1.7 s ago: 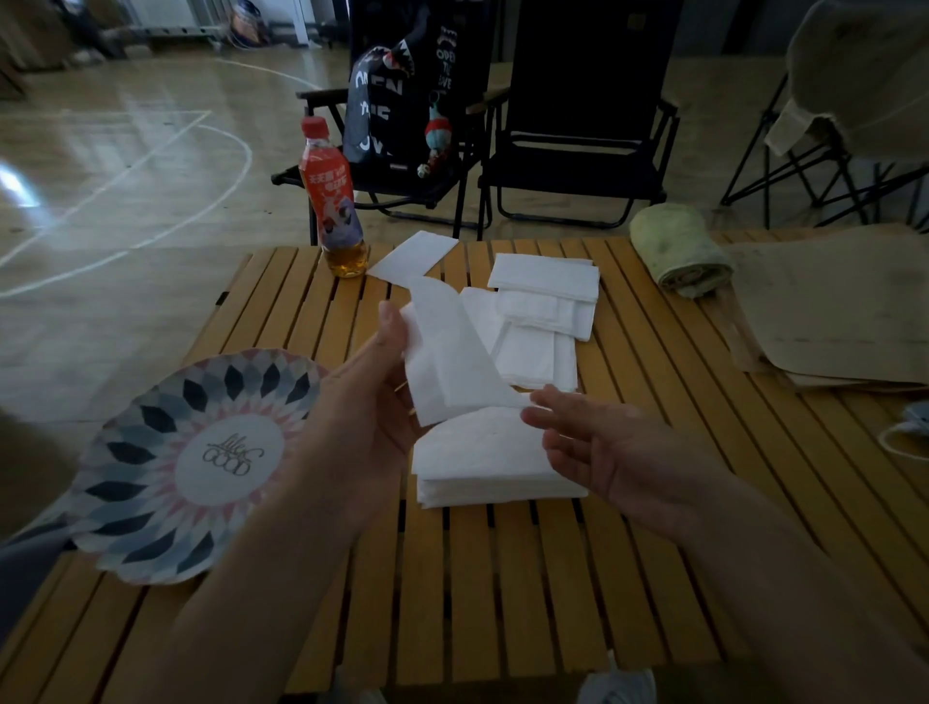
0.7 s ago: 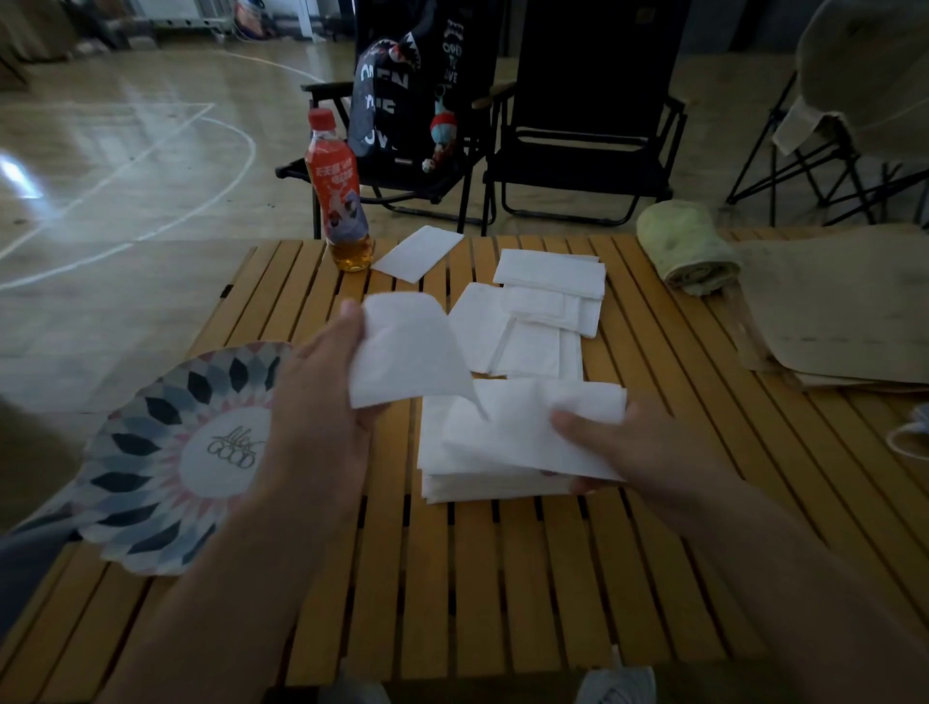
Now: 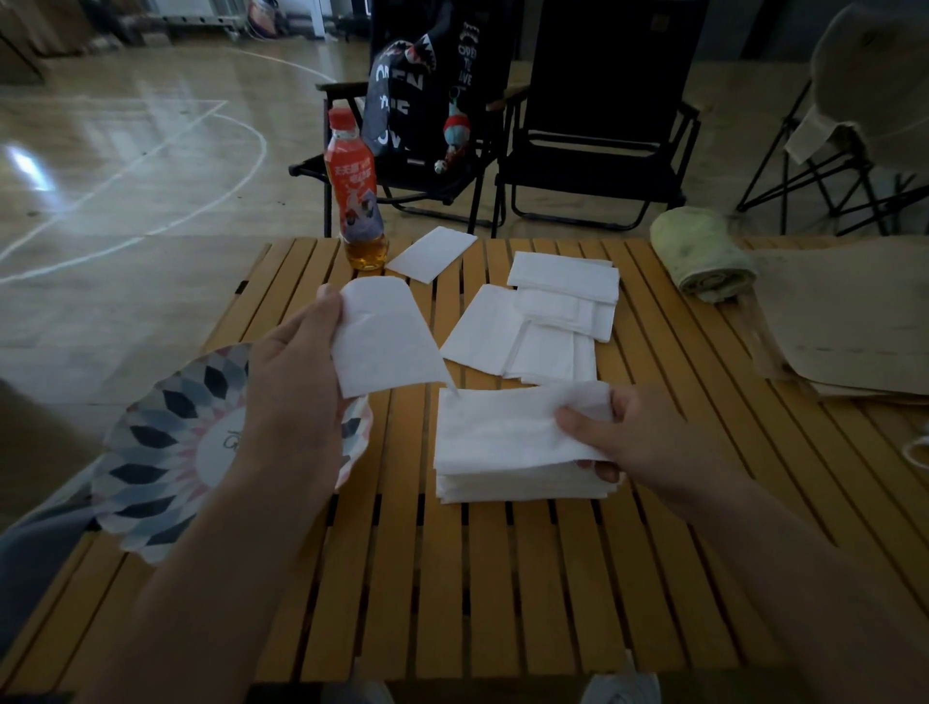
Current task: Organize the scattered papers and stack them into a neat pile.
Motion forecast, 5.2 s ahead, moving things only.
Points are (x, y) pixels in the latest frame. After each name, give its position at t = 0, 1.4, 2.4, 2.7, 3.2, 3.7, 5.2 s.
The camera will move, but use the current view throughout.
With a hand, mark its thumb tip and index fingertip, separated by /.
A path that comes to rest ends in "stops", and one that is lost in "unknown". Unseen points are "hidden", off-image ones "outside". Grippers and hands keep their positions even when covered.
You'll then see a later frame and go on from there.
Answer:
white paper napkin: (385, 341) (530, 434) (522, 435) (522, 435) hidden hidden hidden
white paper napkin: (482, 328) (482, 328) (498, 321) (479, 304) (537, 413) (531, 440) (516, 435)
left hand: (329, 284)/(349, 291) (464, 391)/(454, 394) (446, 337)/(436, 333) (411, 291)/(406, 284) (455, 364)/(462, 360) (473, 389)/(466, 393) (442, 330)/(432, 319)
right hand: (554, 409)/(557, 409) (579, 406)/(586, 398) (602, 395)/(611, 382) (587, 397)/(597, 384) (589, 394)/(589, 379) (585, 426)/(601, 392) (553, 442)/(555, 410)

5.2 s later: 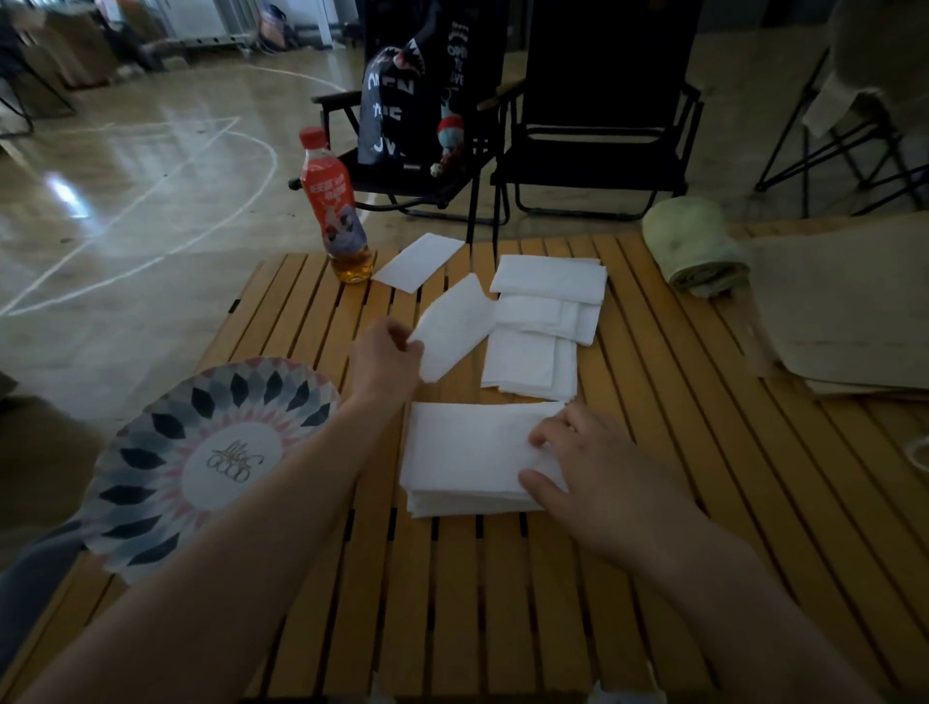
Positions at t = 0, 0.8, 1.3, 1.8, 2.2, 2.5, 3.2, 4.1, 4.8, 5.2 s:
white paper napkin: (451, 327) (449, 340) (502, 438) (505, 450) (491, 460) (491, 460) (491, 460) (491, 460) hidden hidden
white paper napkin: (418, 261) (418, 261) (418, 261) (418, 261) (418, 261) (418, 261) (436, 263) (519, 420) (496, 452) (509, 452)
left hand: (418, 342)/(408, 330) (355, 348)/(357, 284) (436, 414)/(443, 407) (446, 428)/(444, 415) (473, 462)/(476, 421) (423, 316)/(418, 295) (420, 289)/(416, 274) (440, 452)/(449, 412) (414, 481)/(450, 453) (441, 445)/(464, 424)
right hand: (513, 455)/(520, 421) (548, 361)/(511, 381) (552, 435)/(556, 438) (552, 452)/(579, 463) (506, 439)/(510, 419) (519, 381)/(522, 366) (514, 385)/(516, 373) (566, 396)/(564, 395) (545, 435)/(570, 419) (575, 372)/(585, 360)

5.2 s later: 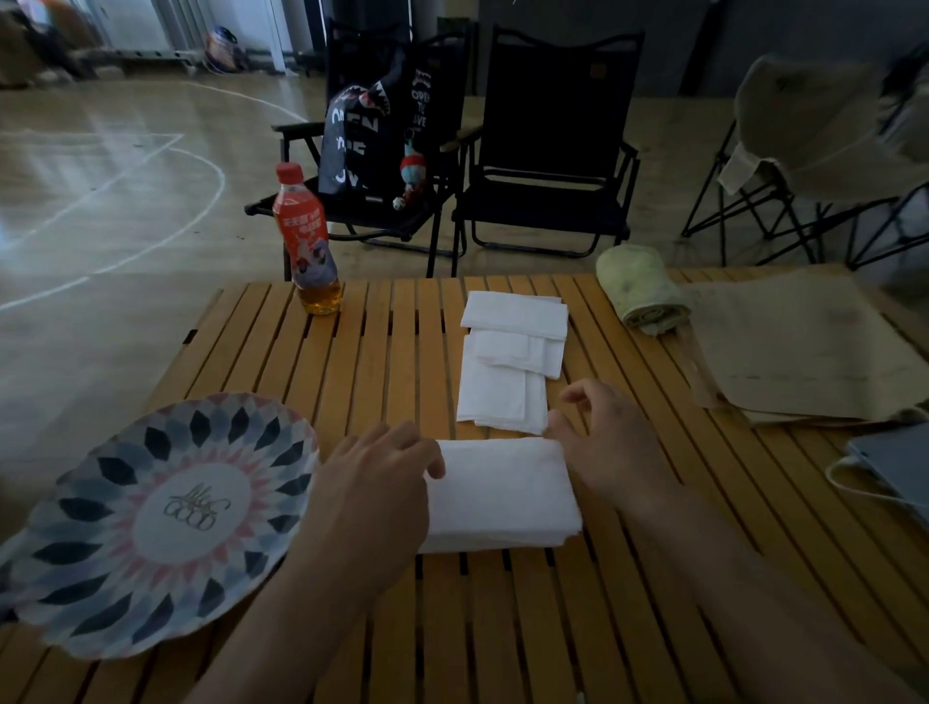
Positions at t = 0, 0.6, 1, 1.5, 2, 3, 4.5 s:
white paper napkin: (553, 357) (547, 340) (593, 340) (519, 505) (523, 495) (531, 509) (495, 490)
left hand: (428, 484)/(451, 462) (429, 460)/(445, 443) (422, 443)/(439, 435) (461, 427)/(447, 390) (466, 447)/(477, 416) (488, 464)/(486, 464) (448, 446)/(440, 453)
right hand: (550, 407)/(559, 396) (549, 337)/(555, 336) (622, 331)/(625, 319) (553, 476)/(539, 473) (553, 462)/(540, 461) (555, 483)/(530, 462) (537, 458)/(559, 472)

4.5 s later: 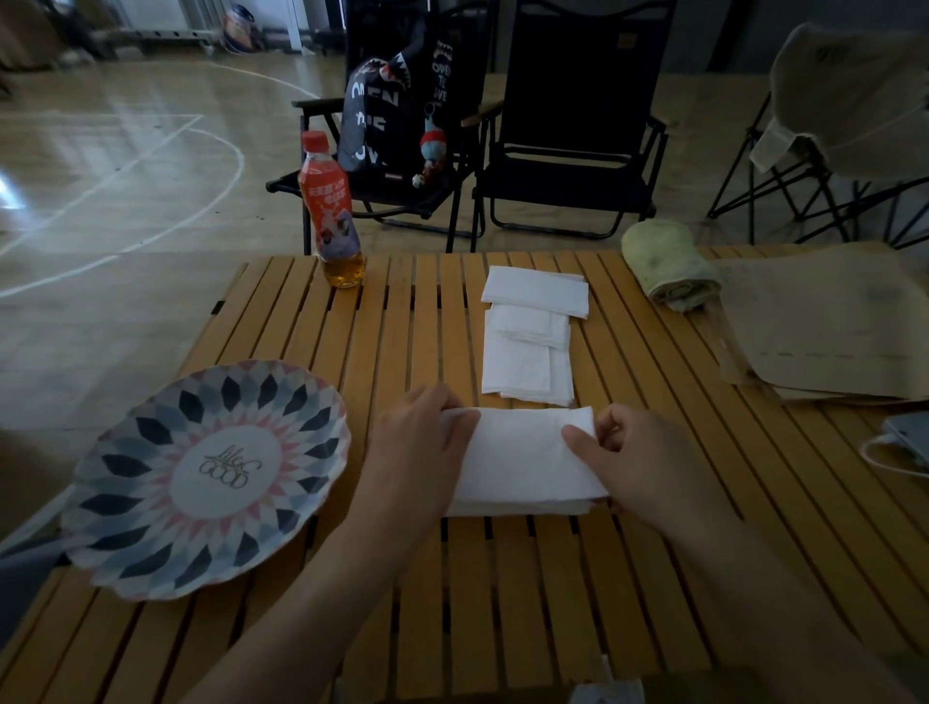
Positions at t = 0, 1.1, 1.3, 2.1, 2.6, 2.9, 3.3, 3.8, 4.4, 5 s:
white paper napkin: (517, 364) (530, 363) (528, 355) (504, 394) (521, 441) (553, 427) (543, 418) (520, 456) (526, 458) (523, 493)
white paper napkin: hidden hidden hidden hidden (527, 371) (527, 371) (527, 371) (527, 371) (527, 371) (507, 387)
left hand: (476, 411)/(467, 417) (504, 382)/(500, 377) (497, 372)/(497, 372) (382, 345)/(409, 339) (399, 372)/(421, 376) (429, 375)/(431, 383) (471, 401)/(464, 387) (460, 410)/(443, 419) (481, 418)/(466, 394) (496, 462)/(487, 428)
right hand: (564, 426)/(586, 440) (569, 421)/(573, 420) (566, 420)/(570, 423) (526, 418)/(551, 358) (587, 398)/(563, 400) (608, 366)/(600, 369) (601, 366)/(607, 352) (560, 437)/(576, 429) (559, 418)/(583, 392) (512, 414)/(511, 411)

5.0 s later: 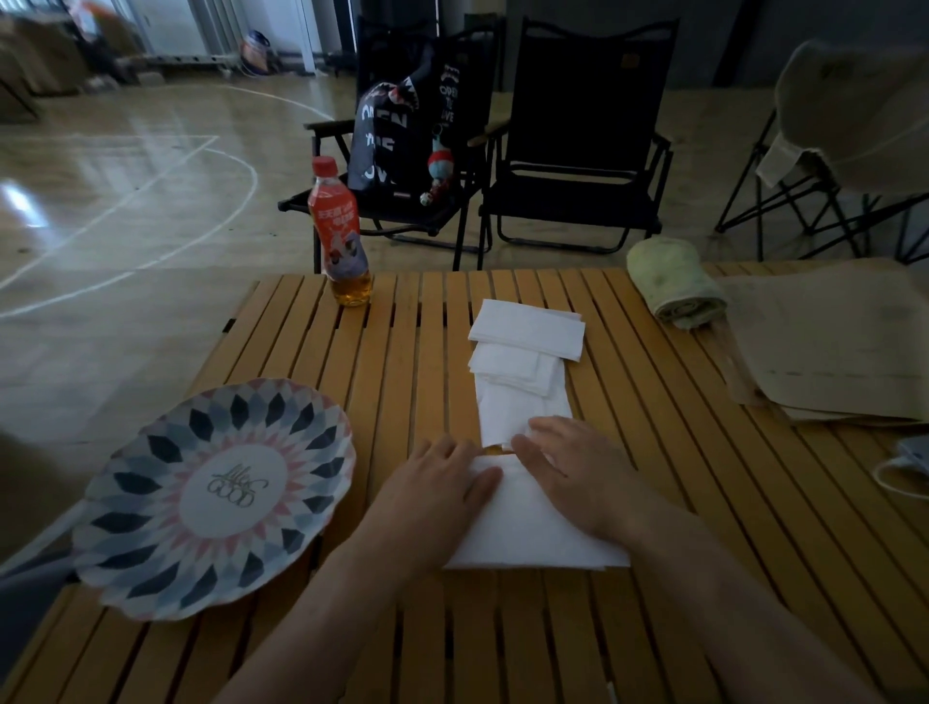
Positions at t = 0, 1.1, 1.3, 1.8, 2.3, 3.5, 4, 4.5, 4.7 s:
white paper napkin: (508, 414) (548, 415) (549, 420) (524, 504) (520, 506) (520, 506) (520, 506) (520, 506) hidden
white paper napkin: (559, 399) (559, 399) (559, 399) (559, 399) (559, 399) (600, 364) (542, 424) (527, 489) (521, 511)
left hand: (500, 484)/(492, 448) (523, 456)/(472, 375) (508, 435)/(495, 396) (466, 475)/(447, 508) (468, 487)/(433, 495) (467, 451)/(443, 424) (516, 424)/(520, 401) (514, 432)/(524, 432) (513, 465)/(511, 460)
right hand: (516, 436)/(515, 431) (615, 381)/(603, 366) (619, 399)/(599, 388) (568, 475)/(578, 464) (577, 433)/(591, 436) (665, 348)/(658, 324) (604, 387)/(559, 371) (598, 391)/(554, 388) (569, 439)/(551, 425)

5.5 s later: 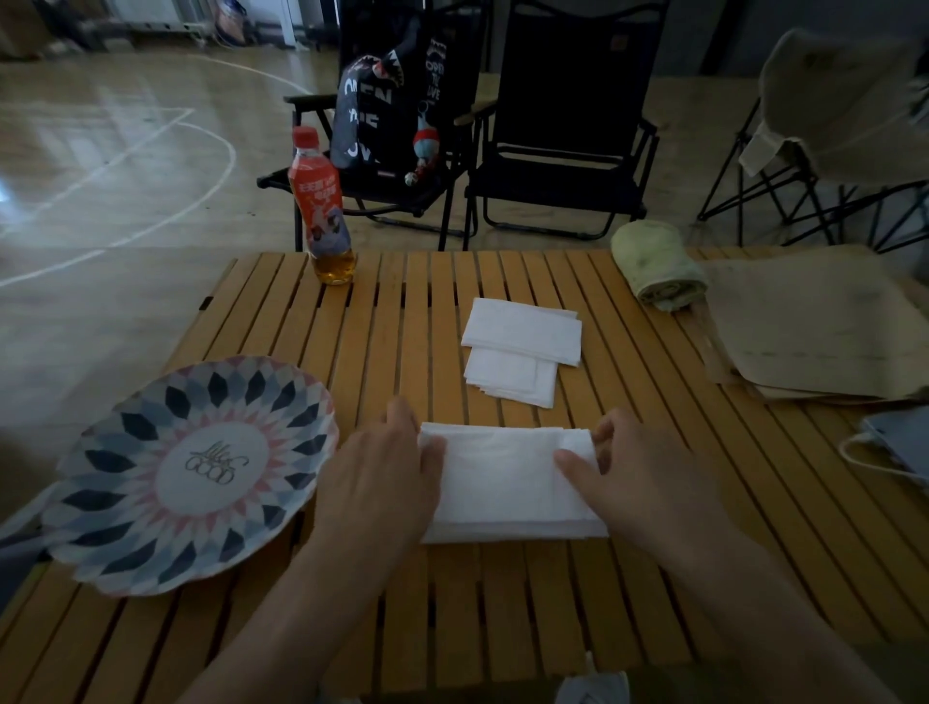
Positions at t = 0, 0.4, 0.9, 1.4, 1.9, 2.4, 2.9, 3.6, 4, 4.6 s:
white paper napkin: (521, 331) (521, 331) (521, 331) (529, 332) (529, 329) (507, 397) (519, 453) (516, 476) (509, 476) (509, 476)
left hand: (440, 429)/(419, 425) (499, 460)/(474, 403) (486, 421)/(464, 376) (470, 340)/(479, 324) (482, 324)/(477, 316) (446, 366)/(437, 355) (468, 494)/(471, 474) (500, 462)/(482, 459) (496, 480)/(483, 450) (478, 356)/(488, 332)
right hand: (556, 448)/(588, 431) (507, 458)/(515, 409) (535, 425)/(549, 383) (559, 410)/(568, 383) (550, 413)/(562, 386) (544, 431)/(553, 356) (582, 460)/(573, 445) (526, 458)/(538, 463) (514, 465)/(518, 451) (558, 413)/(561, 411)

